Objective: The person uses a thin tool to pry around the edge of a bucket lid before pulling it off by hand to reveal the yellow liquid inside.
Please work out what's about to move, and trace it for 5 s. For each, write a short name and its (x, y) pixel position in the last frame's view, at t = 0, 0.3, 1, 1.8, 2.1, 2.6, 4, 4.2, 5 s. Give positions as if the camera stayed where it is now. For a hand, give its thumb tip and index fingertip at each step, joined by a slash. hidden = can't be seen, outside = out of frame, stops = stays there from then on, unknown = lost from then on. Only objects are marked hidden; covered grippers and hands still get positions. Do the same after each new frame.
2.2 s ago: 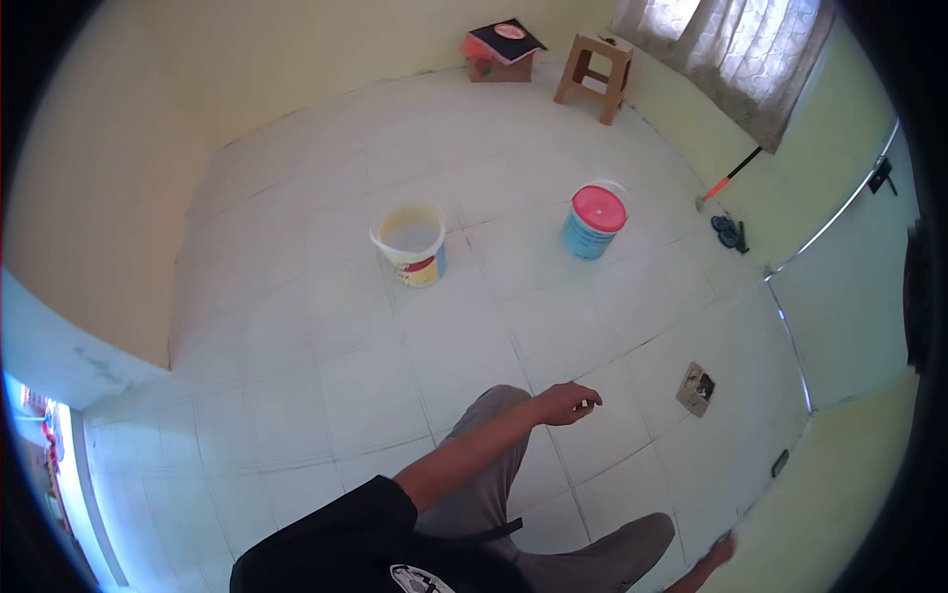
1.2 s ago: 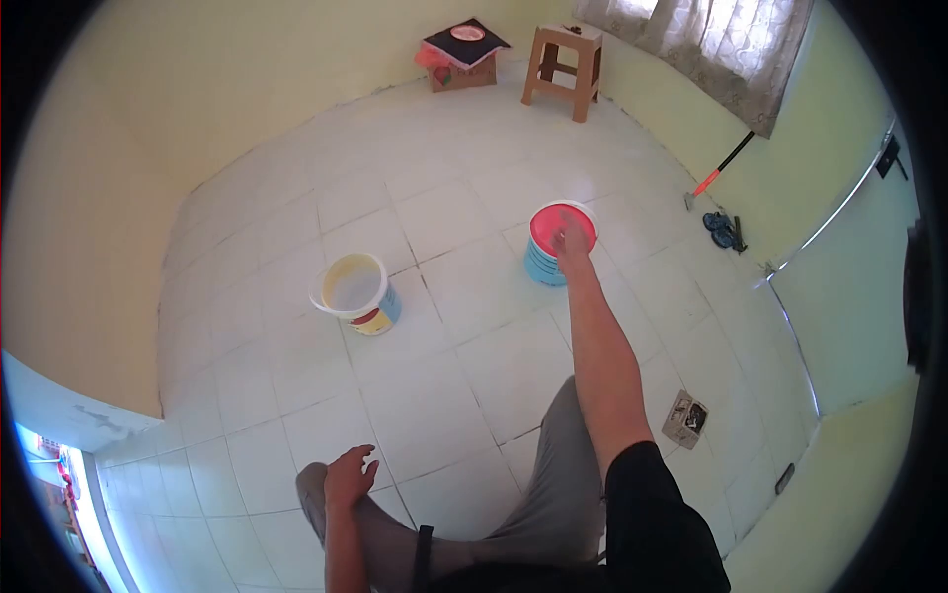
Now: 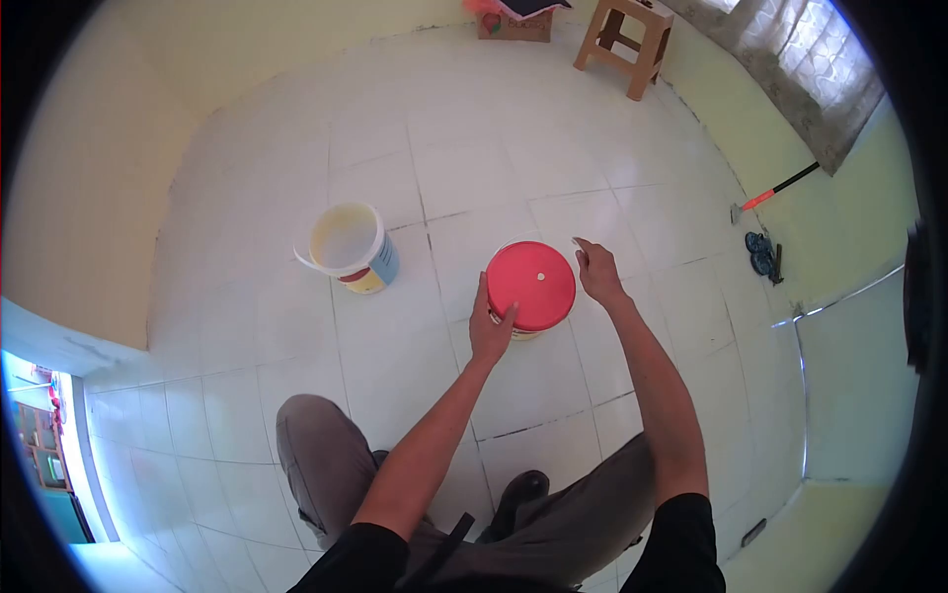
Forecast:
blue paint bucket with red lid: (529, 291) (521, 288) (518, 290) (510, 304) (516, 306) (505, 309) (499, 307) (496, 306) (490, 304)
left hand: (519, 303)/(482, 273) (497, 305)/(482, 290) (502, 311)/(501, 319) (506, 329)/(467, 294) (533, 350)/(490, 281) (492, 348)/(492, 258) (499, 344)/(494, 334) (497, 343)/(491, 334) (488, 345)/(490, 335)
right hand: (577, 249)/(576, 239) (557, 255)/(564, 250) (572, 272)/(578, 279) (555, 299)/(563, 304) (559, 305)/(554, 305) (524, 335)/(518, 334) (515, 337)/(508, 339) (523, 329)/(515, 330) (534, 296)/(535, 296)

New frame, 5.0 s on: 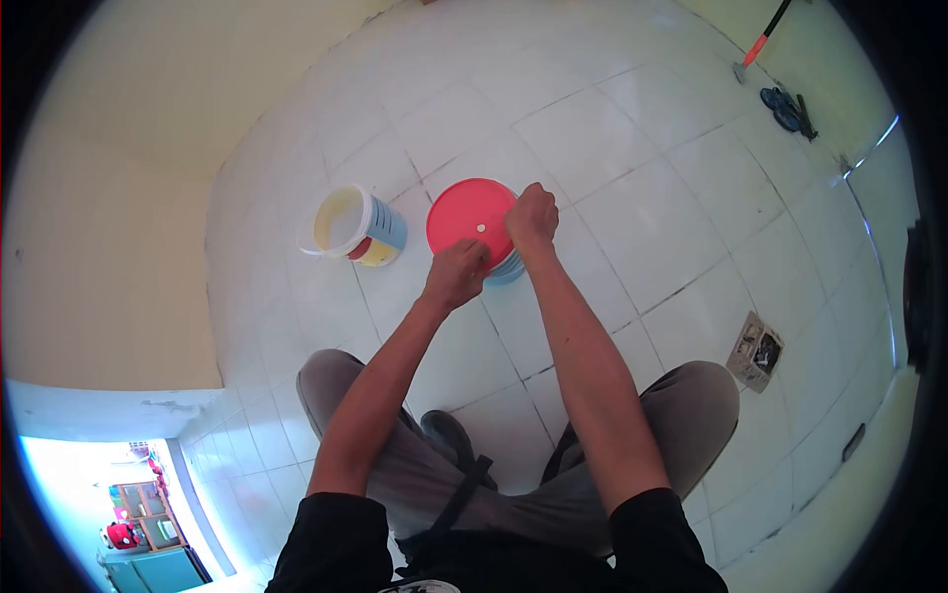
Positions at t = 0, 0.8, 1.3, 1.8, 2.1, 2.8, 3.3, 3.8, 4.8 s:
blue paint bucket with red lid: (474, 228) (466, 228) (467, 225) (469, 228) (471, 229) (463, 229) (472, 236) (456, 222) (451, 217)
left hand: (487, 271)/(482, 259) (490, 274)/(484, 267) (490, 273)/(487, 262) (494, 273)/(497, 262) (492, 271)/(492, 263) (489, 268)/(485, 261) (500, 265)/(472, 182) (471, 232)/(459, 165) (471, 202)/(454, 160)
right hand: (521, 206)/(523, 206) (511, 204)/(517, 200) (511, 202)/(518, 196) (510, 200)/(515, 197) (510, 203)/(520, 196) (507, 205)/(516, 197) (519, 229)/(519, 233) (487, 230)/(487, 224) (469, 222)/(475, 217)

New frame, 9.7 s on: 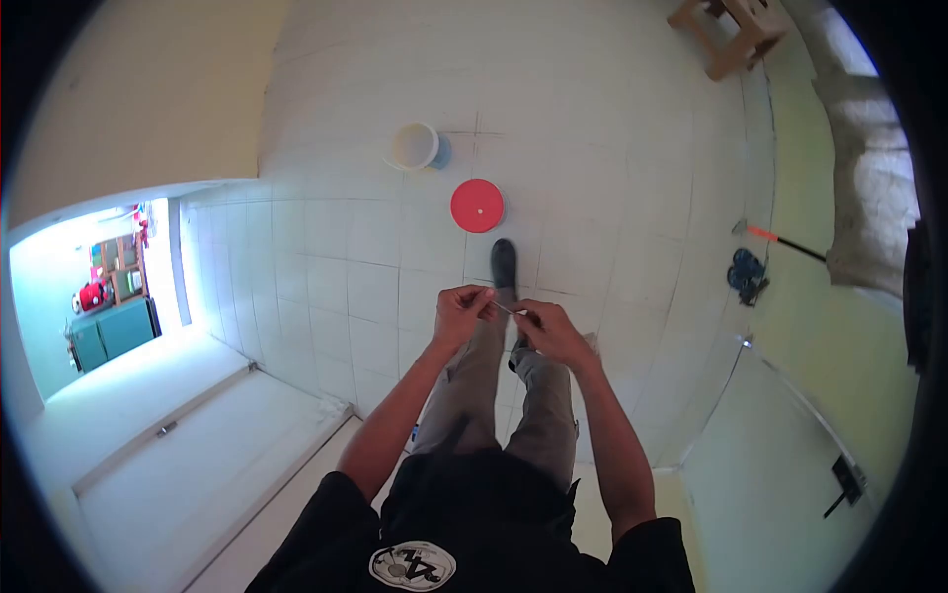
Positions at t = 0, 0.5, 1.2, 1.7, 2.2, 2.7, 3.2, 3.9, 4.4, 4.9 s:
thin metal prying tool: (510, 310) (520, 261) (500, 262) (487, 268) (484, 266) (480, 264) (479, 261) (504, 258) (503, 248) (492, 229)
left hand: (492, 291)/(497, 296) (487, 243)/(476, 215) (478, 233)/(467, 183) (482, 239)/(458, 194) (475, 238)/(457, 192) (477, 237)/(459, 192) (482, 238)/(460, 190) (485, 233)/(481, 187) stops
right hand: (518, 316)/(512, 311) (524, 263)/(518, 255) (514, 240)/(506, 232) (503, 243)/(495, 234) (503, 244)/(496, 233) (500, 244)/(496, 235) (501, 243)/(497, 234) (510, 239)/(504, 233) (509, 235)/(506, 233) (503, 226)/(504, 228)

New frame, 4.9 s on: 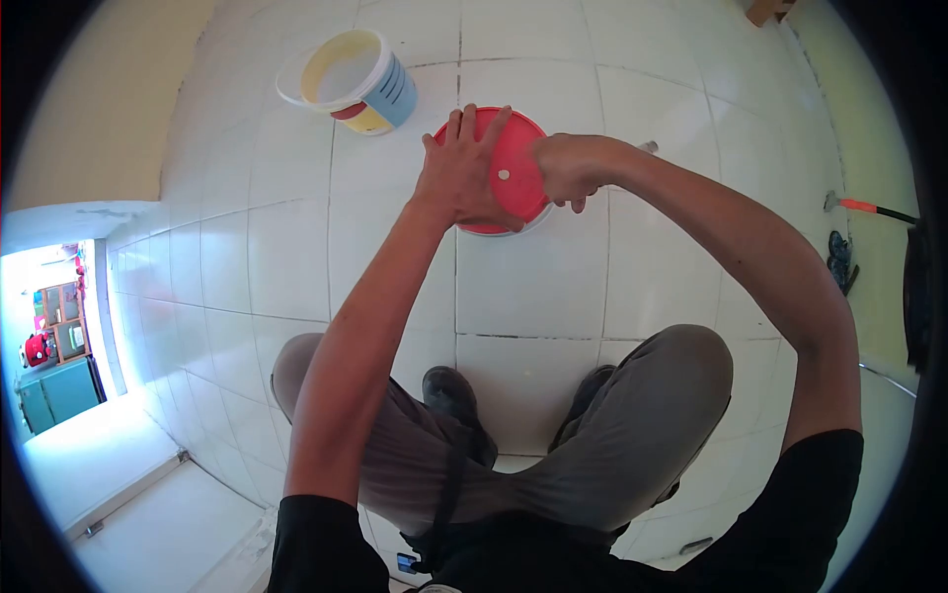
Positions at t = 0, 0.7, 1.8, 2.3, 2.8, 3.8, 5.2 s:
blue paint bucket with red lid: (495, 170) (498, 172) (484, 156) (507, 162) (521, 175) (524, 161) (533, 166)
thin metal prying tool: (585, 157) (563, 205) (567, 215) (555, 230) (546, 235) (561, 227) (562, 217)
left hand: (509, 221)/(505, 109) (511, 221)/(501, 112) (499, 222)/(486, 109) (513, 225)/(492, 108) (525, 219)/(500, 104) (538, 213)/(486, 104) (535, 212)/(497, 100)
right hand: (564, 191)/(563, 200) (571, 206)/(566, 211) (563, 220)/(559, 230) (554, 228)/(539, 223) (554, 244)/(540, 220) (560, 227)/(548, 205) (563, 218)/(549, 199)

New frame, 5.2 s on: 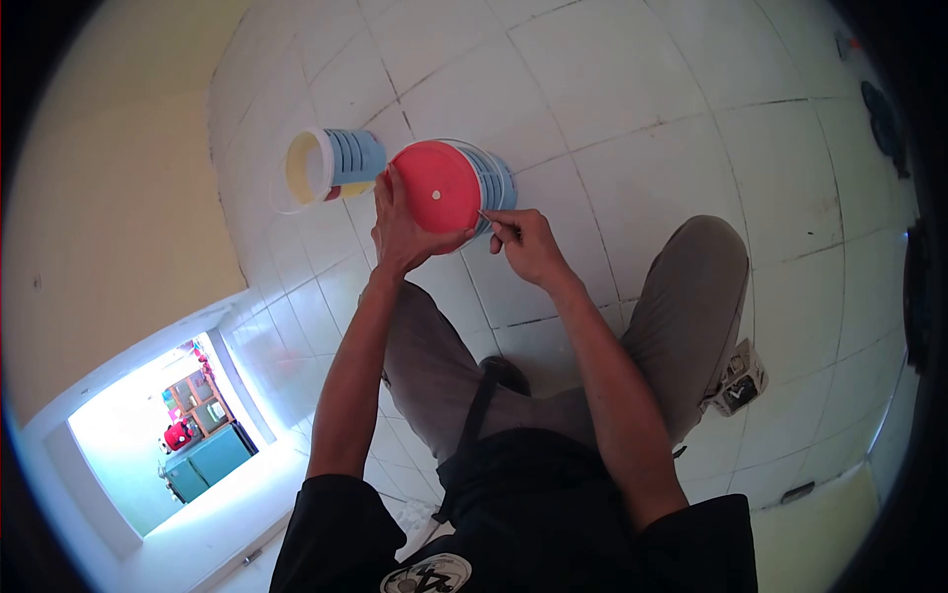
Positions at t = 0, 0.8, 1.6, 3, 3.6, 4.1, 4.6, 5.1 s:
blue paint bucket with red lid: (449, 194) (445, 194) (439, 187) (424, 189) (420, 192) (417, 194) (414, 196) (429, 192)
thin metal prying tool: (498, 222) (498, 225) (494, 226) (487, 207) hidden hidden (485, 222) (483, 234)
left hand: (469, 231)/(391, 161) (467, 233)/(389, 163) (468, 232)/(398, 156) (462, 230)/(388, 161) (459, 230)/(396, 163) (477, 213)/(476, 201) (475, 214)/(466, 184) (428, 181)/(397, 147)
right hand: (498, 224)/(480, 212) (496, 227)/(483, 213) (490, 230)/(486, 213) (491, 213)/(487, 219) (474, 221)/(480, 217) (484, 209)/(501, 159) (521, 253)/(502, 227) (493, 273)/(492, 243)

